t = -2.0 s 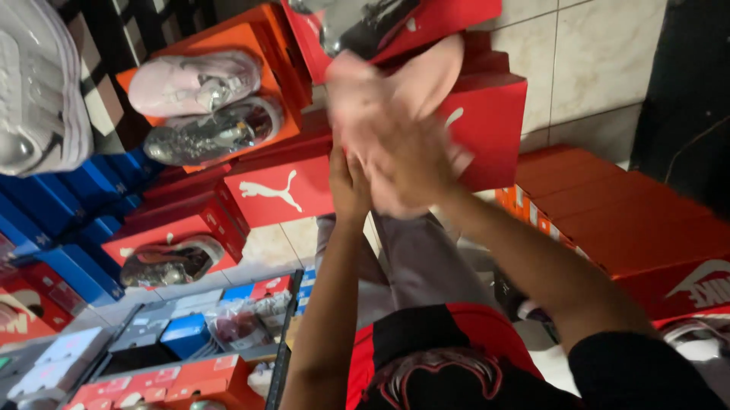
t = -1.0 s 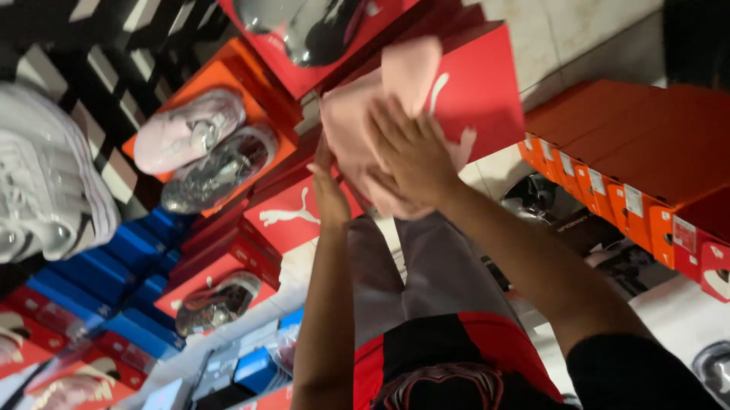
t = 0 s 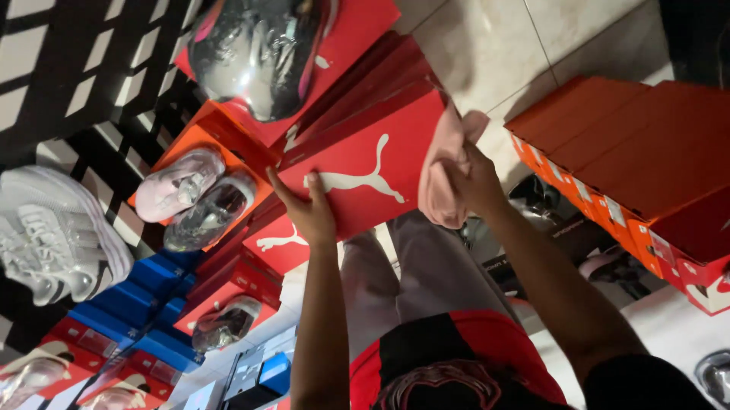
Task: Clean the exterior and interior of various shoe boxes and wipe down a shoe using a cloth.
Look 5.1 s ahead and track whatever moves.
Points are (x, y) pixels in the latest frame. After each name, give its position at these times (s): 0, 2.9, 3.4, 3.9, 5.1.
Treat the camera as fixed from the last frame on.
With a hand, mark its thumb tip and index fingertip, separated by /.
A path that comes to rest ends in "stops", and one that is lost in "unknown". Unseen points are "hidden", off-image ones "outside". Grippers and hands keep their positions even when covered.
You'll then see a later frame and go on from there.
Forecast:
pink cloth: (445, 171) (346, 228) (405, 184) (357, 198) (354, 231)
red Puma shoe box: (367, 169) (361, 184) (352, 192) (370, 184) (358, 190)
right hand: (440, 164)/(449, 144) (365, 223)/(349, 228) (389, 230)/(394, 214) (361, 212)/(346, 193) (362, 217)/(352, 226)

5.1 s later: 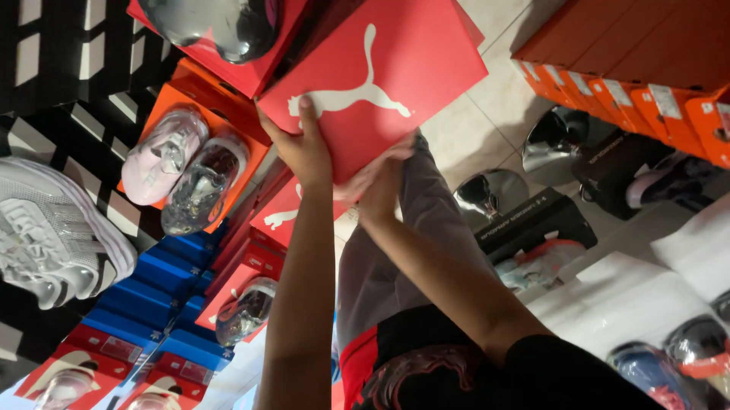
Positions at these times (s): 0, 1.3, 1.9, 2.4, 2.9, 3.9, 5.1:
pink cloth: (374, 171) (347, 156) (272, 87) (339, 196) outside outside outside
red Puma shoe box: (371, 85) (363, 70) (371, 54) (391, 65) outside outside outside
left hand: (310, 93)/(262, 97) (357, 172)/(362, 183) (272, 88)/(254, 77) (315, 189)/(320, 170) outside outside outside
right hand: (381, 152)/(372, 165) (378, 141)/(353, 130) (386, 36)/outside outside outside outside outside

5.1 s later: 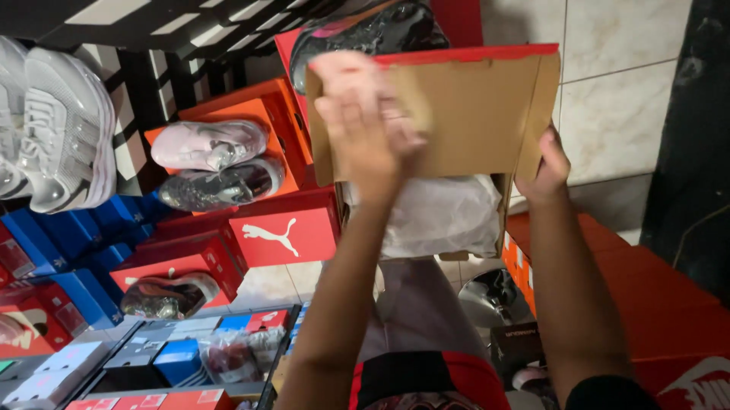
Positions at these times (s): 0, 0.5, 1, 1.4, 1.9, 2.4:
pink cloth: (367, 100) (340, 106) (414, 88) (372, 339) (350, 282) (333, 287)
red Puma shoe box: (431, 162) (425, 162) (427, 156) (450, 226) (414, 215) (445, 221)
left hand: (389, 110)/(372, 87) (378, 135)/(359, 103) (419, 103)/(418, 82) (372, 345)/(375, 346) (352, 251)/(345, 238) (333, 289)/(343, 261)
right hand: (544, 134)/(529, 95) (536, 133)/(525, 93) (539, 132)/(523, 88) (597, 200)/(520, 170) (477, 201)/(510, 178) (492, 201)/(503, 171)

